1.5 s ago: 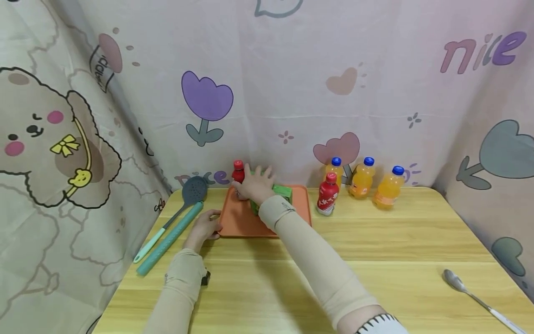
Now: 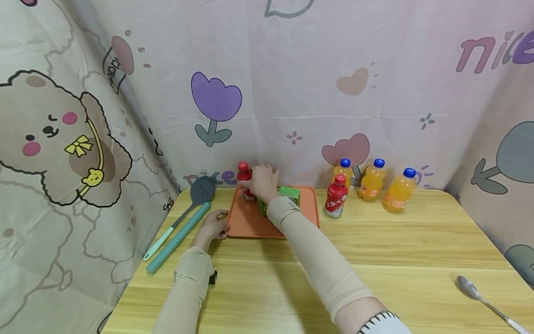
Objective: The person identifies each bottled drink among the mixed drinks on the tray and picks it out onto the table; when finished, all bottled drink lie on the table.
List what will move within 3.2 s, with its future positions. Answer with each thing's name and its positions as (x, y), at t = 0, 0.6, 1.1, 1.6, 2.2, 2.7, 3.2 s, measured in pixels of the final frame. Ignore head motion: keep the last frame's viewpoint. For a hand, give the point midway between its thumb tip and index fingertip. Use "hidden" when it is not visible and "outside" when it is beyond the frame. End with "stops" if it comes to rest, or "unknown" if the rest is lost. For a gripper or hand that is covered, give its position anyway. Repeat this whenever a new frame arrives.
red drink bottle: (246, 182) (242, 169) (256, 173) (274, 184) (314, 195) (357, 198) (368, 198)
right hand: (237, 177) (232, 161) (247, 160) (270, 168) (312, 179) (354, 186) (364, 187)

